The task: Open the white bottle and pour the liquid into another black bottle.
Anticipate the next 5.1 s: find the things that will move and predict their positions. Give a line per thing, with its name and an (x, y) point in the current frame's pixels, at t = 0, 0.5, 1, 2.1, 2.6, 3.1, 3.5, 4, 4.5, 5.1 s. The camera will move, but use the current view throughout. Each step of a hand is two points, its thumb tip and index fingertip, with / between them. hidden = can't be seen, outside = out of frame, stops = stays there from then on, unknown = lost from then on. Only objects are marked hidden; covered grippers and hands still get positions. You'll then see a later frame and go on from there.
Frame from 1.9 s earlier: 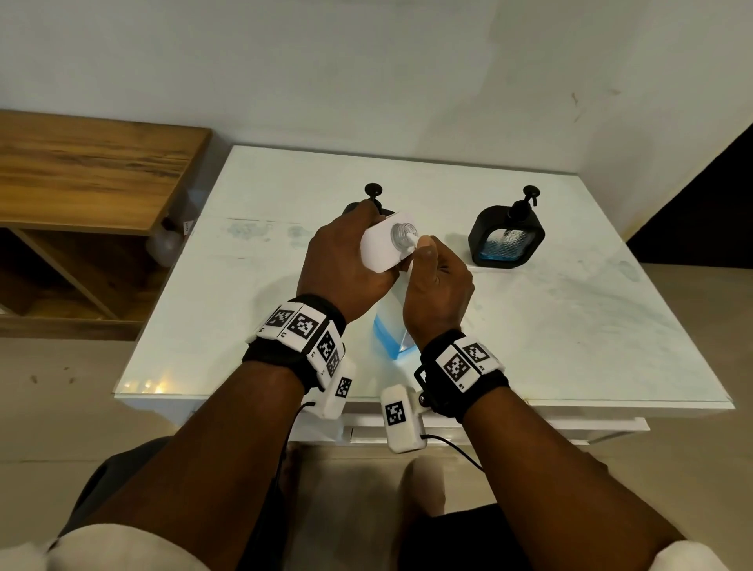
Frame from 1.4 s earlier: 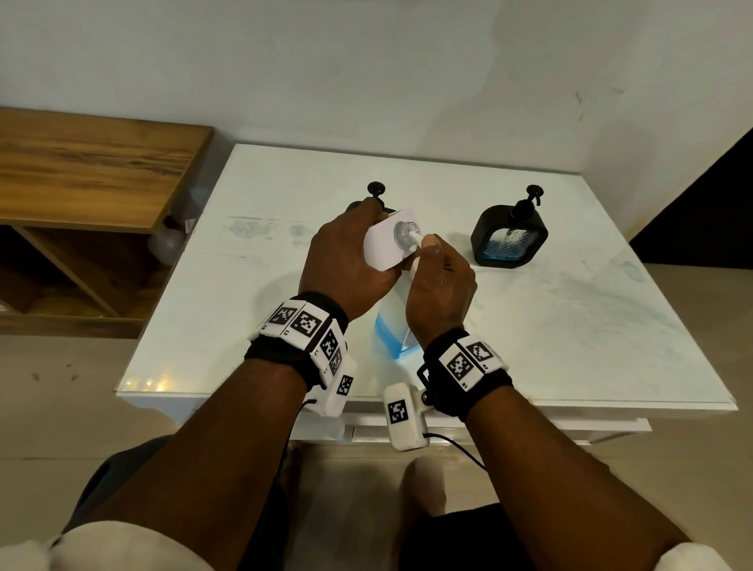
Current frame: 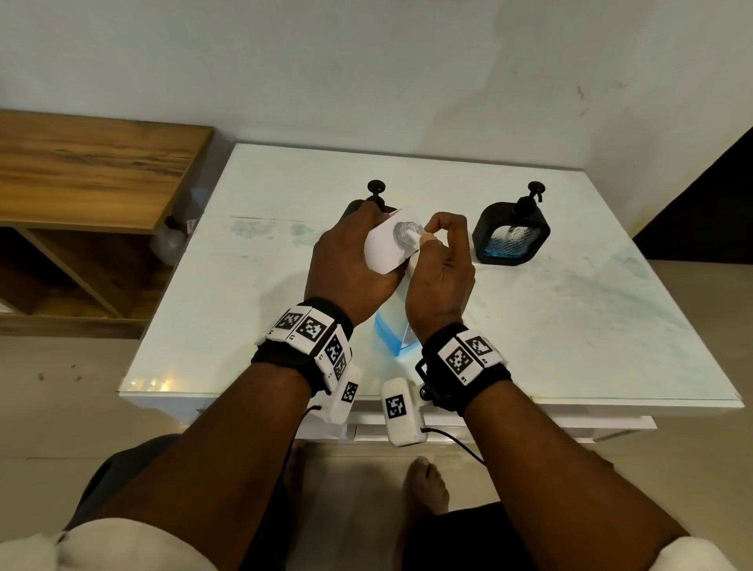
right hand: (433, 237)/(429, 234) (439, 236)/(428, 213) (440, 236)/(427, 210) (438, 234)/(424, 215) (438, 233)/(422, 212) (440, 236)/(422, 214) (440, 233)/(421, 213) (438, 232)/(421, 213) (438, 234)/(418, 212) (437, 236)/(415, 210)

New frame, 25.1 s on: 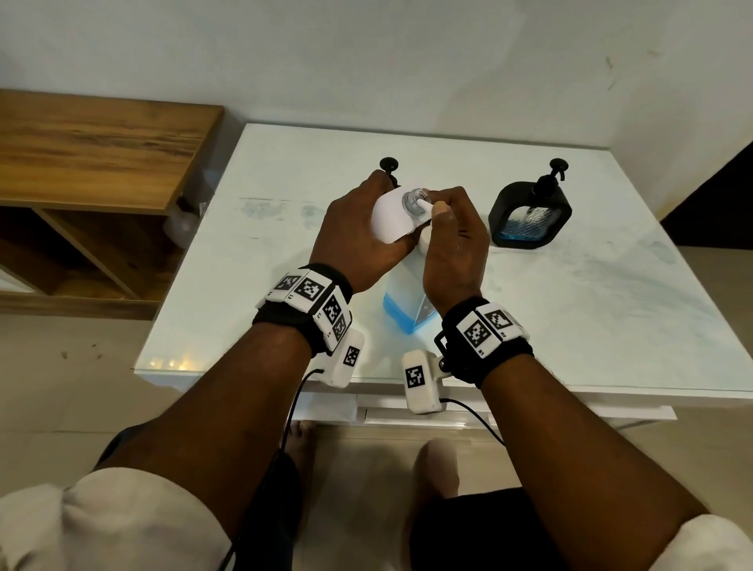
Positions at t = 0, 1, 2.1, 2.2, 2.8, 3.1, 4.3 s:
small white bottle: (395, 214) (392, 212) (390, 214) (387, 215) (384, 218) (387, 219) (387, 228)
left hand: (420, 228)/(399, 199) (413, 233)/(395, 202) (404, 238)/(389, 207) (399, 239)/(385, 209) (395, 241)/(382, 211) (404, 241)/(390, 210) (395, 204)/(389, 205)

